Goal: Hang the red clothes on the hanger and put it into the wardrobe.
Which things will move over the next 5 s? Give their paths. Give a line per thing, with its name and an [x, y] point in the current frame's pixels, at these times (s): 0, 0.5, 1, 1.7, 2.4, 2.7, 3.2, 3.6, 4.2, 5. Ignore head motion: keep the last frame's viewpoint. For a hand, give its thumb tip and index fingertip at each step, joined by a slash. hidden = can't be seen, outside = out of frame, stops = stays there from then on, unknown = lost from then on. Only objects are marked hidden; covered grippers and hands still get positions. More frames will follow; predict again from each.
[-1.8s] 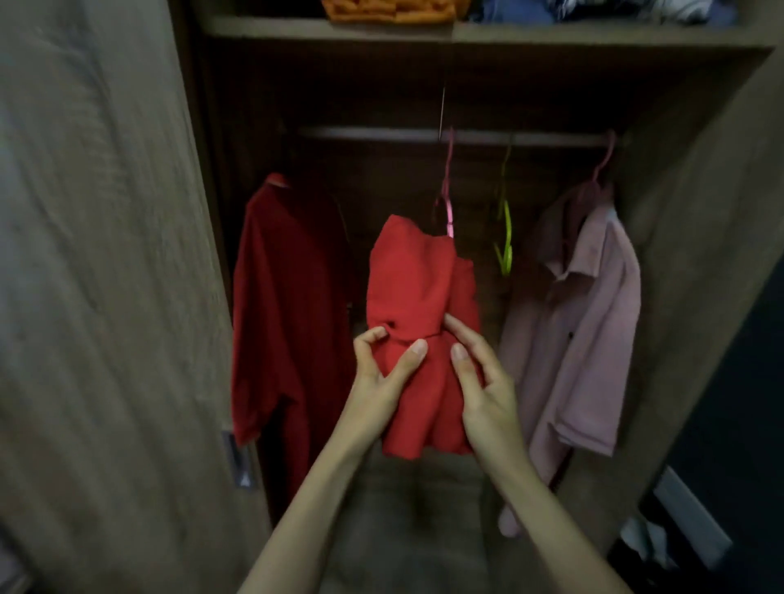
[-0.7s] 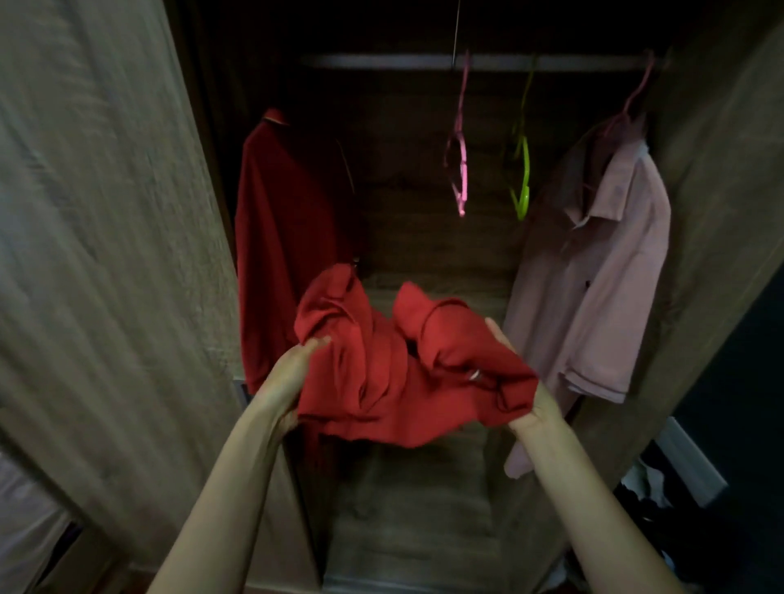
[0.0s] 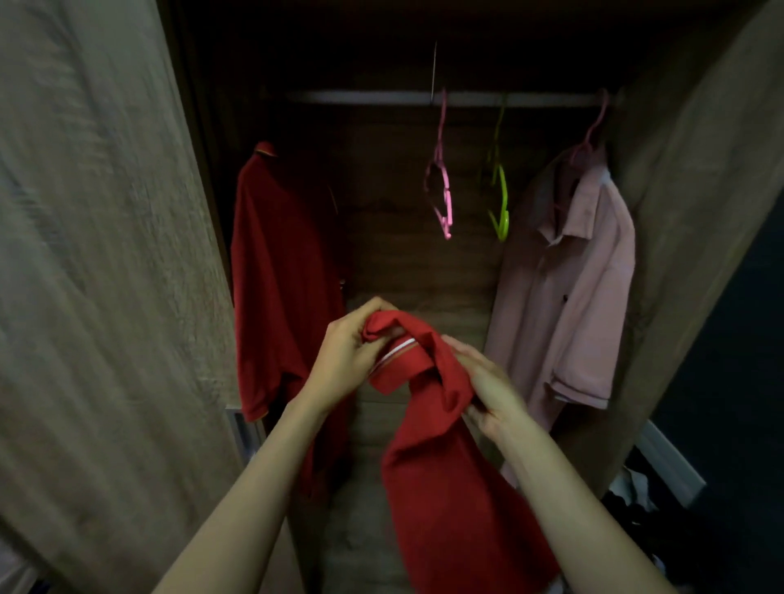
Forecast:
red polo shirt with white trim: [441, 453] [432, 442] [421, 438] [441, 481] [421, 455] [420, 444] [392, 422] [351, 362] [345, 369] [366, 393]
bright pink plastic hanger: [440, 184] [440, 184] [440, 184] [440, 184] [440, 184] [440, 184] [440, 184] [438, 172] [436, 214] [475, 328]
left hand: [400, 330]/[396, 327] [424, 325]/[425, 328] [401, 307]/[410, 329] [427, 353]/[432, 357] [361, 343]/[373, 331] [379, 335]/[384, 337] [371, 254]/[379, 267] [362, 236]/[371, 251] [332, 218]/[339, 232] [365, 227]/[369, 234]
right hand: [441, 355]/[436, 338] [457, 344]/[447, 336] [445, 331]/[437, 340] [450, 318]/[450, 338] [469, 298]/[473, 325] [479, 285]/[479, 313] [461, 274]/[455, 293] [439, 173]/[468, 153] [453, 218]/[445, 209] [535, 359]/[519, 321]

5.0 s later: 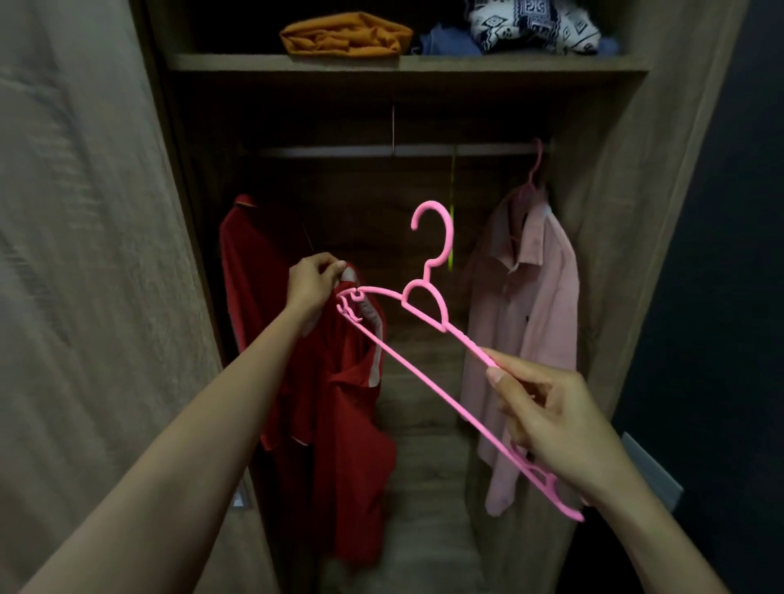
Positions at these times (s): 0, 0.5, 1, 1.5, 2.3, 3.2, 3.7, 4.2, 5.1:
red polo shirt with white trim: [349, 423] [389, 441] [393, 422] [378, 419] [427, 428] [435, 430] [357, 348] [329, 328] [321, 272]
bright pink plastic hanger: [441, 349] [439, 324] [459, 287] [426, 277] [430, 273] [417, 280] [360, 208] [332, 170] [345, 180]
left hand: [340, 265]/[344, 272] [397, 269]/[404, 265] [412, 246]/[415, 253] [384, 256]/[391, 250] [384, 276]/[384, 270] [347, 272]/[354, 260] [205, 227]/[134, 179] [205, 232]/[143, 182] [247, 155]/[207, 91]
right hand: [492, 371]/[475, 340] [482, 352]/[466, 329] [546, 328]/[549, 317] [491, 403]/[490, 407] [529, 331]/[530, 342] [486, 309]/[489, 329] [389, 252]/[378, 252] [339, 218]/[334, 222] [371, 117]/[377, 90]

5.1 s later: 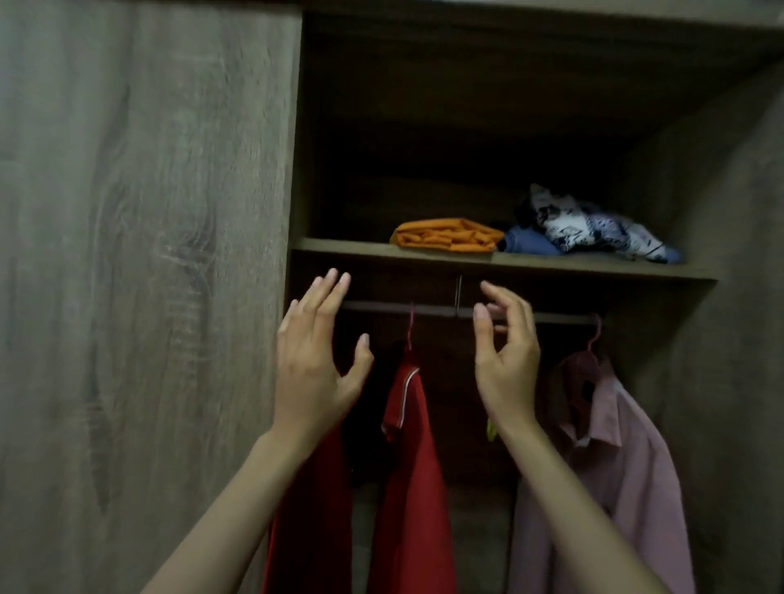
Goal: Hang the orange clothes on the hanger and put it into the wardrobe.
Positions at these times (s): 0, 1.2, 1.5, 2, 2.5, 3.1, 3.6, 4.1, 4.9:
orange T-shirt: [447, 235] [504, 245] [511, 451] [475, 575] [502, 585] [494, 564] [499, 577] [504, 590] [496, 556]
left hand: [363, 333]/[340, 278] [510, 203]/[497, 169] [490, 380]/[490, 354] [441, 501]/[436, 496] [512, 551]/[468, 503] [453, 544]/[467, 539] unknown
right hand: [482, 308]/[484, 284] [630, 133]/[600, 139] [571, 371]/[567, 351] [503, 544]/[494, 548] [531, 546]/[487, 536] [555, 540]/[515, 540] unknown

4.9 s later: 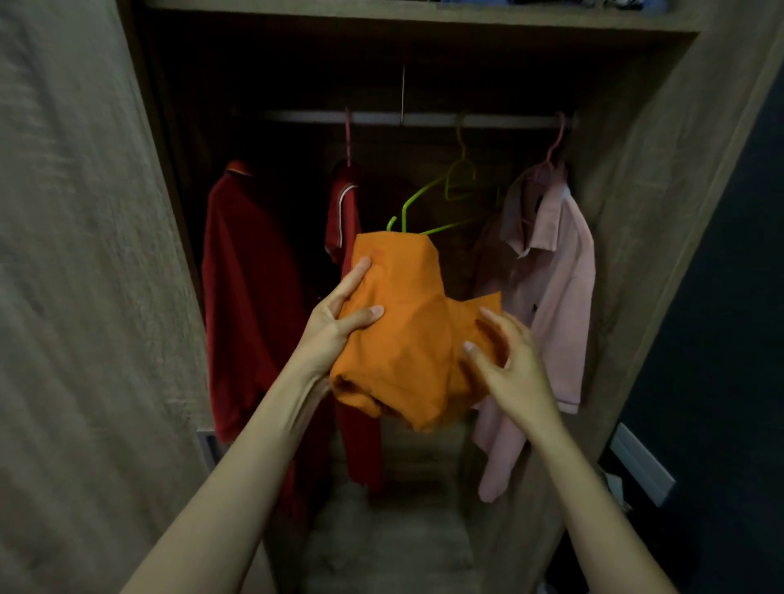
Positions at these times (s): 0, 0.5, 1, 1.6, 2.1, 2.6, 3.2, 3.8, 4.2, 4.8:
orange T-shirt: [404, 333] [401, 353] [420, 415] [426, 421] [417, 392] [412, 394] [411, 415] [450, 438] [430, 438] [436, 401]
left hand: [385, 308]/[371, 256] [390, 316]/[379, 267] [409, 326]/[431, 325] [393, 342]/[407, 352] [385, 337]/[390, 341] [380, 321]/[387, 326] [386, 338]/[401, 352] [444, 350]/[435, 325] [421, 312]/[431, 319] [389, 298]/[403, 303]
right hand: [465, 341]/[478, 307] [443, 336]/[451, 311] [436, 321]/[428, 316] [444, 342]/[406, 344] [458, 344]/[448, 323] [445, 335]/[455, 299] [458, 293]/[456, 270] [455, 311]/[449, 289] [452, 304]/[464, 275] [494, 300]/[473, 317]

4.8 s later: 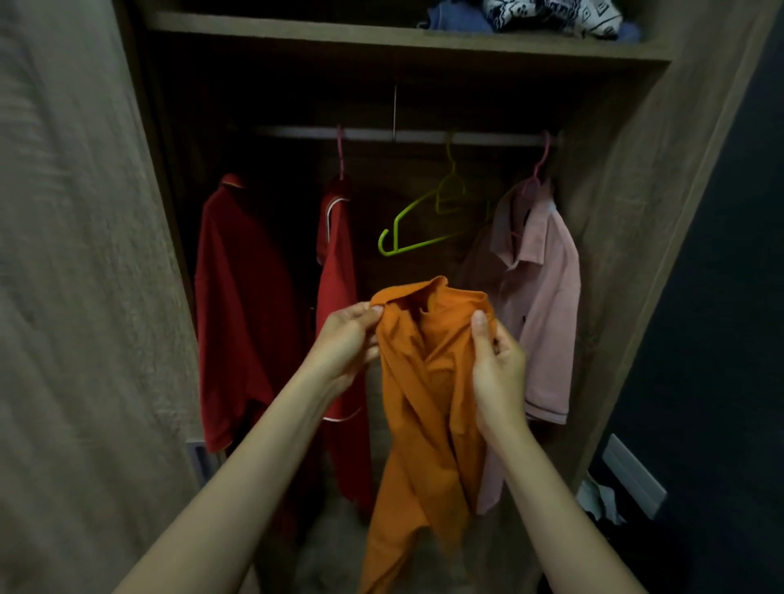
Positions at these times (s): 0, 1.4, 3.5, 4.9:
orange T-shirt: [426, 410] [362, 394] [428, 387] [409, 393]
lime green plastic hanger: [437, 213] [437, 213] [521, 349] [447, 263]
left hand: [381, 309]/[394, 314] [337, 313]/[353, 242] [420, 307]/[467, 265] [375, 248]/[375, 238]
right hand: [483, 312]/[462, 328] [438, 264]/[431, 257] [580, 368]/[620, 413] [585, 319]/[592, 344]

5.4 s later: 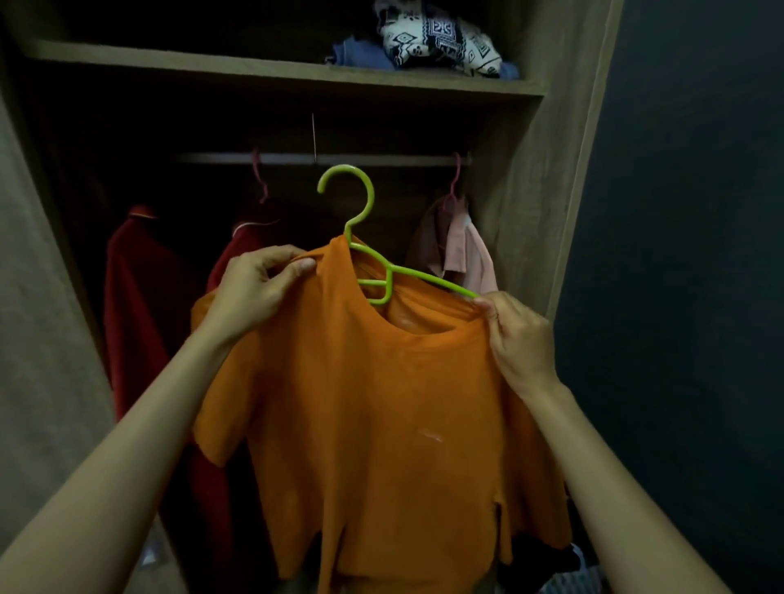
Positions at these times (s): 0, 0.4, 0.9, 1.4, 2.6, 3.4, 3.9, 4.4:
orange T-shirt: [386, 416] [375, 424] [353, 427] [381, 424] [450, 438] [357, 353] [353, 352] [354, 370]
lime green plastic hanger: [368, 269] [367, 277] [346, 283] [406, 293] [449, 286] [340, 201] [341, 197] [346, 197]
left hand: [311, 261]/[317, 260] [306, 262]/[313, 259] [291, 271]/[299, 270] [268, 271]/[275, 266] [301, 278]/[292, 246] [100, 292]/[22, 238] [110, 297]/[32, 243] [115, 299]/[29, 241]
right hand: [484, 299]/[474, 302] [479, 301]/[474, 287] [464, 293]/[453, 282] [448, 293]/[441, 297] [530, 317]/[525, 324] [368, 233]/[366, 238] [362, 224]/[365, 228] [349, 267]/[369, 242]

